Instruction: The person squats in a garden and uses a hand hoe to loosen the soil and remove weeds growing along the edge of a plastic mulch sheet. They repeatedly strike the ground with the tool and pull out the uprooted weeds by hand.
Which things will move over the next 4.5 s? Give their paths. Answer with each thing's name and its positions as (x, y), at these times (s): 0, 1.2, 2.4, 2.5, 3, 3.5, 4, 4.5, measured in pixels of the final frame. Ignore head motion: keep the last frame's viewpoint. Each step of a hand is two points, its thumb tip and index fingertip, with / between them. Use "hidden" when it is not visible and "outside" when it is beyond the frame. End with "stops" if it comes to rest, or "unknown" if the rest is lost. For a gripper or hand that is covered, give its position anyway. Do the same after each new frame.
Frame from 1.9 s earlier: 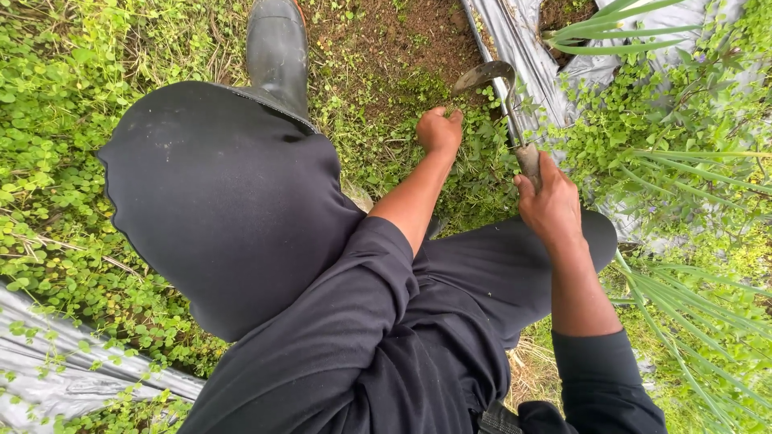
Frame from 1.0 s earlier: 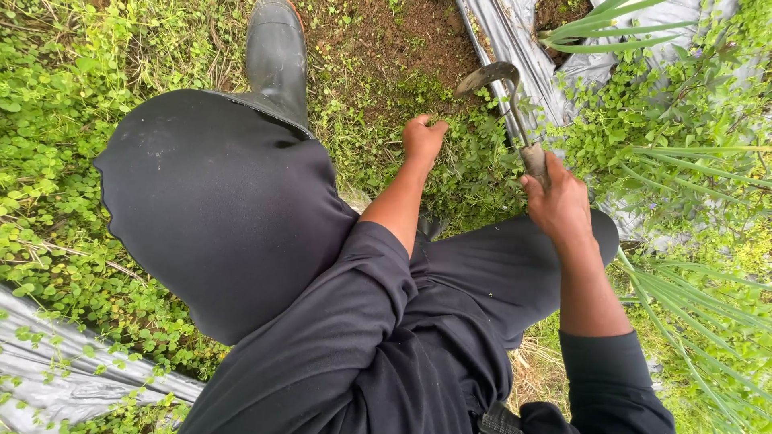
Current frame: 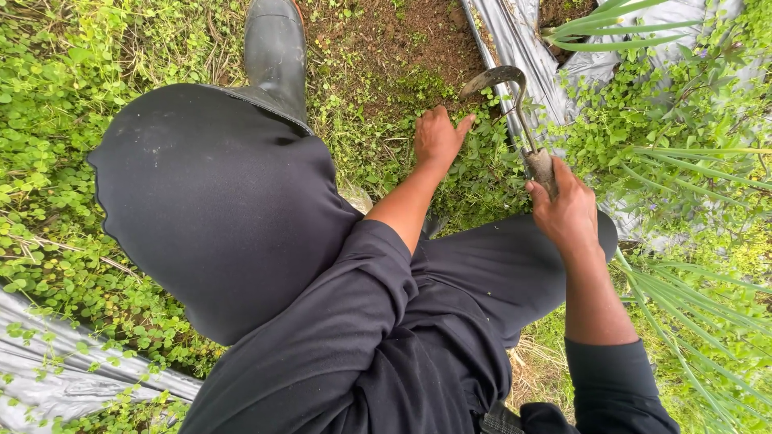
hand hoe with curved blade and wooden handle: (522, 121) (497, 134) (493, 135) (495, 134) (499, 133) (503, 135) (514, 128) (493, 134)
left hand: (471, 117)/(448, 122) (455, 123)/(452, 130) (451, 119)/(452, 128) (452, 118)/(454, 130) (450, 121)/(451, 134) (445, 121)/(447, 130) (443, 126)/(436, 125) (443, 131)/(433, 127)
right hand: (529, 182)/(554, 159) (513, 191)/(530, 160) (516, 189)/(527, 159) (516, 190)/(529, 160) (517, 189)/(531, 160) (515, 191)/(535, 162) (519, 187)/(542, 161) (507, 190)/(523, 162)

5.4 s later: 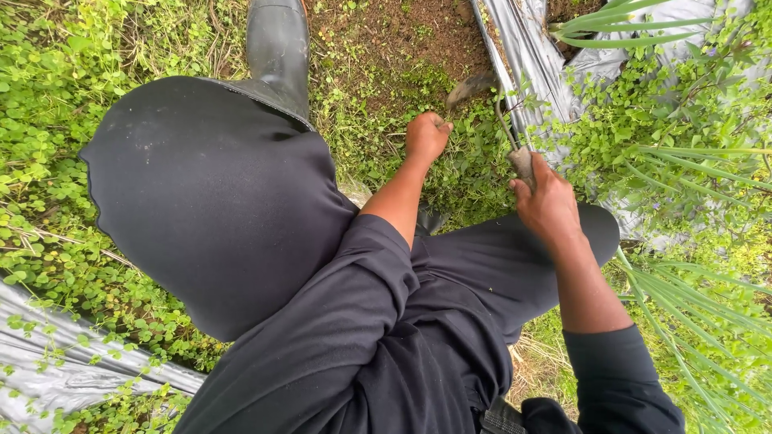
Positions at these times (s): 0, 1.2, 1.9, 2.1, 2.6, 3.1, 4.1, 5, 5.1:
hand hoe with curved blade and wooden handle: (504, 125) (483, 146) (494, 126) (493, 126) (488, 127) (469, 134) (476, 134) stops
left hand: (453, 129)/(446, 129) (432, 138)/(430, 139) (441, 124)/(433, 116) (437, 122)/(436, 118) (441, 118)/(434, 114) (438, 117)/(436, 119) (429, 126)/(428, 130) (434, 128)/(434, 129) (432, 127)/(435, 130)
right hand: (512, 181)/(530, 156) (503, 198)/(515, 172) (505, 182)/(525, 157) (502, 183)/(524, 159) (496, 181)/(518, 157) (482, 184)/(500, 159) (484, 190)/(506, 162) stops

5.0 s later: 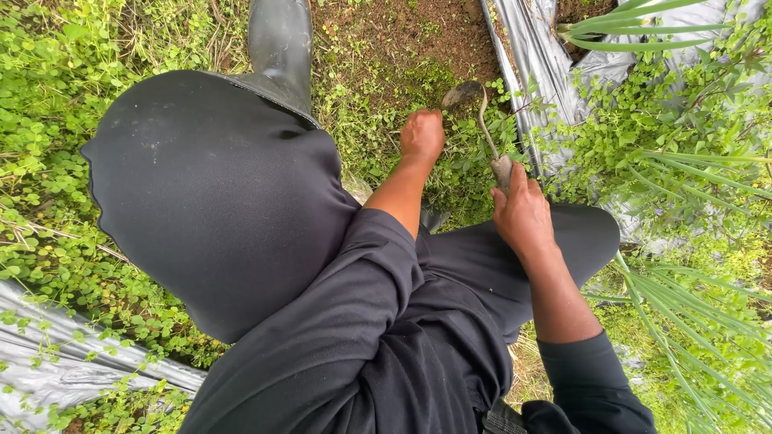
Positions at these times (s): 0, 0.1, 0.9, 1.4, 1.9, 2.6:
hand hoe with curved blade and wooden handle: (487, 134) (487, 133) (476, 140) (491, 128) (475, 122) (461, 129)
left hand: (436, 124)/(437, 126) (435, 123)/(438, 127) (429, 123)/(431, 121) (428, 134)/(417, 125) (430, 123)/(421, 130) (426, 126)/(425, 126)
right hand: (492, 190)/(516, 166) (491, 190)/(515, 164) (483, 192)/(504, 168) (496, 183)/(517, 159) (484, 175)/(504, 151) (475, 180)/(493, 155)

